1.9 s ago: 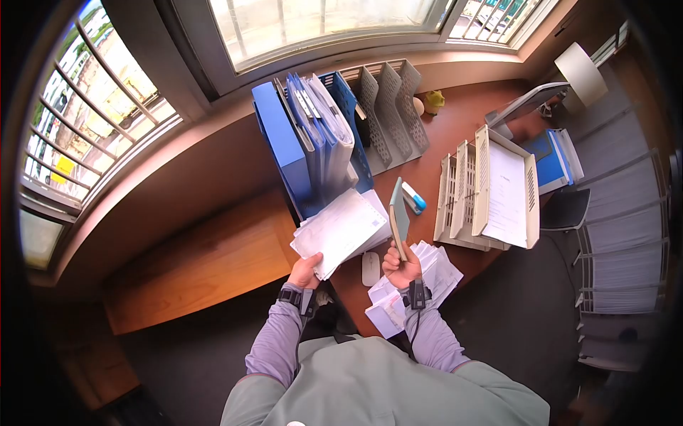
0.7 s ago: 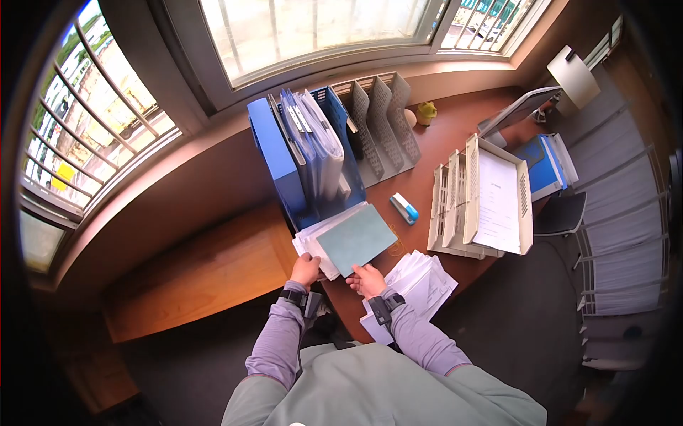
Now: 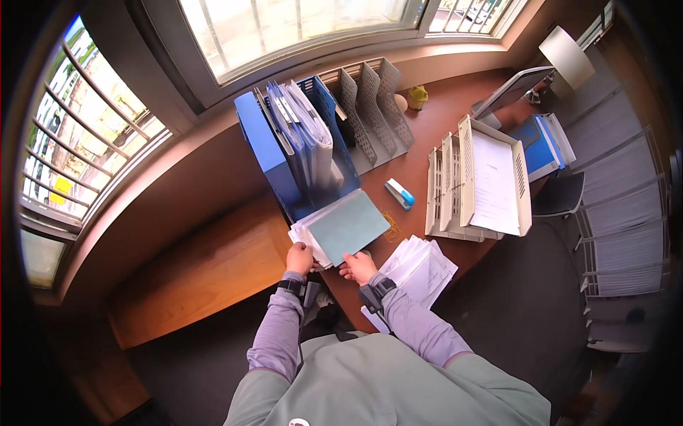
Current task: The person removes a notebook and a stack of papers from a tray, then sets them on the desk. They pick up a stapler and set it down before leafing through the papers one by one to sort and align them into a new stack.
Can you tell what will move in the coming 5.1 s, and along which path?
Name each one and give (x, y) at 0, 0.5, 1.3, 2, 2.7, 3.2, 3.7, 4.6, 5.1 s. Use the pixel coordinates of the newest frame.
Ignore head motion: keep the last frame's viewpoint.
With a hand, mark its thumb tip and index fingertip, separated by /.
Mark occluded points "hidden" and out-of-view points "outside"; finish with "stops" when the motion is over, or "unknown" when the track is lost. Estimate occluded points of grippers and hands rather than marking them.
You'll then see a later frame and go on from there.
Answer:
bundle of white envelopes and slips: (417, 276) (417, 276) (429, 287) (427, 290) (444, 293) (430, 284) (444, 293) (439, 293) (445, 292)
left hand: (309, 246)/(311, 249) (339, 266)/(335, 262) (414, 298)/(412, 285) (410, 300)/(408, 287) (434, 300)/(434, 294) (421, 285)/(413, 272) (441, 301)/(439, 292) (437, 298)/(422, 291) (429, 297)/(429, 288)
right hand: (344, 252)/(343, 259) (408, 292)/(406, 292) (424, 299)/(425, 298) (428, 304)/(428, 300) (437, 305)/(434, 301) (428, 296)/(430, 291) (435, 301)/(431, 296) (441, 303)/(436, 299) (450, 302)/(452, 294)

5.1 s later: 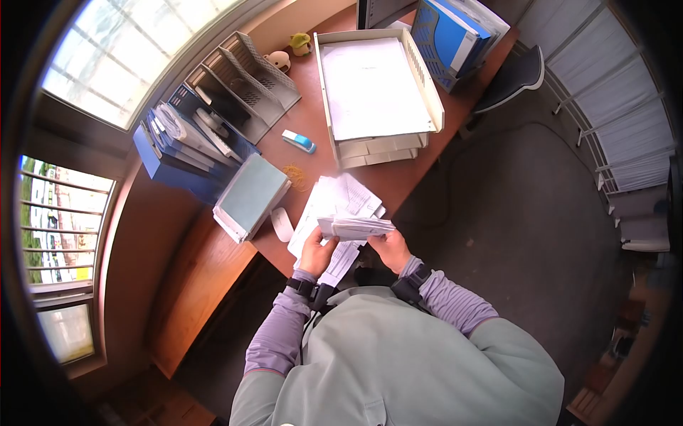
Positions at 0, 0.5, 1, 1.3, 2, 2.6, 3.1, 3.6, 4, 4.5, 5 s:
bundle of white envelopes and slips: (355, 228) (351, 246) (353, 249) (353, 241) (350, 231) (396, 223) (373, 222) (345, 249) (343, 249) (348, 245) (360, 235)
left hand: (337, 238)/(337, 228) (333, 248)/(328, 236) (327, 247)/(327, 233) (322, 237)/(324, 232) (321, 237)/(323, 230) (315, 253)/(307, 238) (321, 256)/(305, 241) (313, 246)/(306, 242) (320, 247)/(308, 241) (326, 254)/(317, 245) (341, 253)/(331, 237)
right hand: (368, 239)/(369, 228) (359, 247)/(361, 237) (361, 249)/(363, 234) (361, 243)/(362, 231) (361, 241)/(362, 225) (406, 227)/(402, 215) (388, 235)/(378, 223) (352, 261)/(347, 253) (345, 264)/(339, 257) (352, 262)/(347, 259) (364, 250)/(358, 242)

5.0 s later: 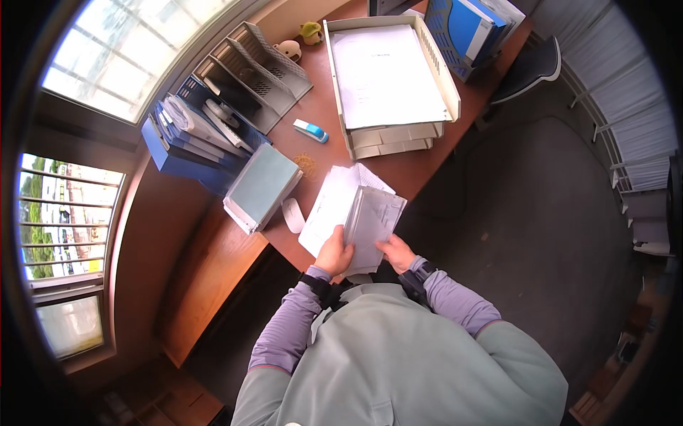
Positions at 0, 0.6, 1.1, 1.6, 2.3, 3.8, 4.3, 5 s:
bundle of white envelopes and slips: (372, 227) (361, 216) (365, 211) (379, 210) (366, 227) (352, 226) (359, 225) (358, 229)
left hand: (352, 245)/(342, 229) (340, 215)/(328, 202) (347, 217)/(336, 198) (375, 237)/(373, 225) (347, 236)/(341, 227) (332, 226)/(324, 212) (339, 227)/(334, 211) (344, 234)/(336, 215)
right hand: (376, 242)/(370, 234) (360, 225)/(356, 219) (362, 225)/(365, 222) (379, 229)/(371, 221) (373, 245)/(377, 228) (345, 247)/(345, 252) (351, 250)/(355, 259) (355, 250)/(358, 261)

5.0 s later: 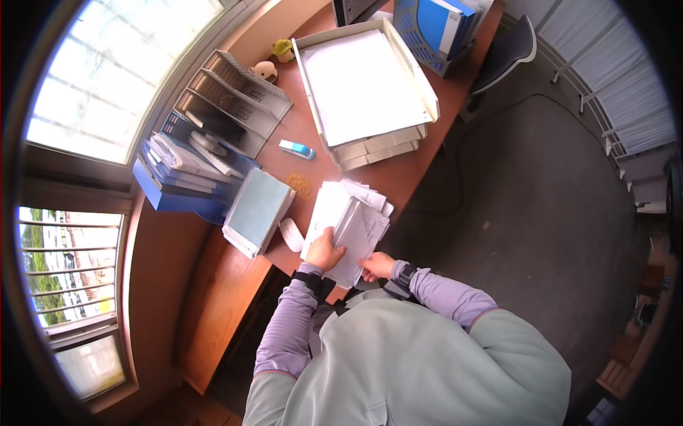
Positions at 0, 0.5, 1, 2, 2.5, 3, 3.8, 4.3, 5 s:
bundle of white envelopes and slips: (356, 240) (359, 238) (362, 246) (315, 249) (315, 249) (317, 272) (317, 265) (327, 250) (338, 251)
left hand: (343, 247)/(332, 230) (341, 260)/(336, 248) (341, 266)/(336, 260) (310, 271)/(305, 248) (312, 268)/(308, 247) (304, 279)/(309, 256) (308, 277)/(314, 254) (323, 270)/(315, 251) (327, 265)/(319, 248)
right hand: (357, 261)/(361, 270) (362, 259)/(365, 243) (358, 257)/(358, 237) (365, 232)/(366, 194) (336, 228)/(329, 223) (333, 266)/(313, 261) (328, 272)/(324, 247) (341, 248)/(336, 236) (353, 247)/(344, 237)

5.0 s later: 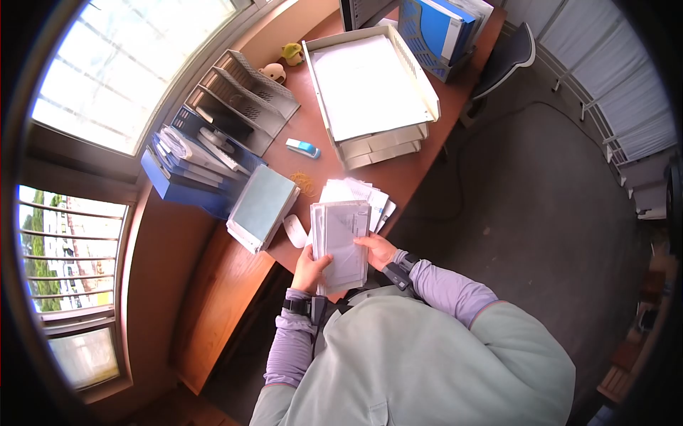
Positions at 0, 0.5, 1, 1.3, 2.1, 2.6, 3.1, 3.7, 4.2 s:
bundle of white envelopes and slips: (340, 245) (352, 240) (358, 224) (358, 223) (346, 223) (316, 250) (338, 256) (341, 248) (352, 224)
left hand: (330, 259)/(321, 242) (337, 250)/(328, 232) (339, 229)/(329, 213) (342, 226)/(329, 211) (334, 228)/(315, 206) (322, 253)/(312, 243) (337, 259)/(326, 249) (331, 254)/(323, 240) (342, 228)/(329, 222)
right hand: (355, 241)/(346, 232) (362, 245)/(358, 233) (367, 231)/(372, 227) (364, 228)/(370, 227) (354, 232)/(352, 224) (338, 254)/(338, 239) (351, 259)/(351, 241) (356, 251)/(354, 236) (361, 235)/(366, 229)

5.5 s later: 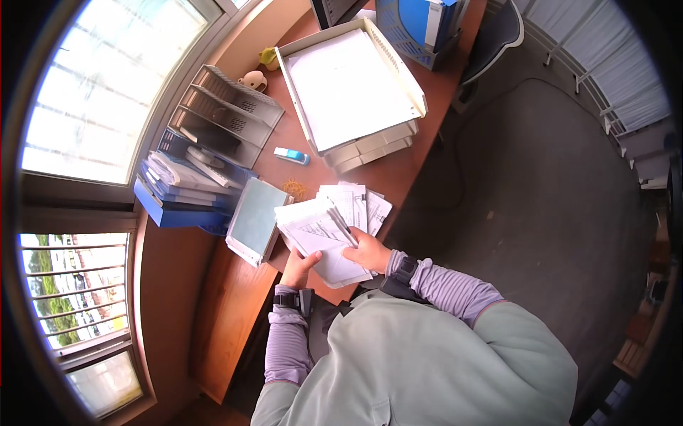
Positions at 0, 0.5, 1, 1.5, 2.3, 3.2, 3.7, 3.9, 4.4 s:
bundle of white envelopes and slips: (322, 240) (341, 250) (344, 234) (342, 223) (327, 229) (331, 243) (345, 251) stops
left hand: (321, 254)/(314, 234) (334, 257)/(322, 252) (340, 246)/(326, 237) (344, 235)/(319, 232) (331, 244)/(323, 236) (310, 248)/(308, 232) (327, 253)/(325, 241) (333, 246)/(326, 235) (339, 255)/(328, 233)
right hand: (343, 251)/(337, 237) (352, 252)/(346, 239) (355, 244)/(357, 229) (354, 230)/(364, 221) (345, 239)/(349, 223) (351, 250)/(345, 229) (367, 250)/(350, 229) (366, 248)/(349, 232) (356, 254)/(348, 230)

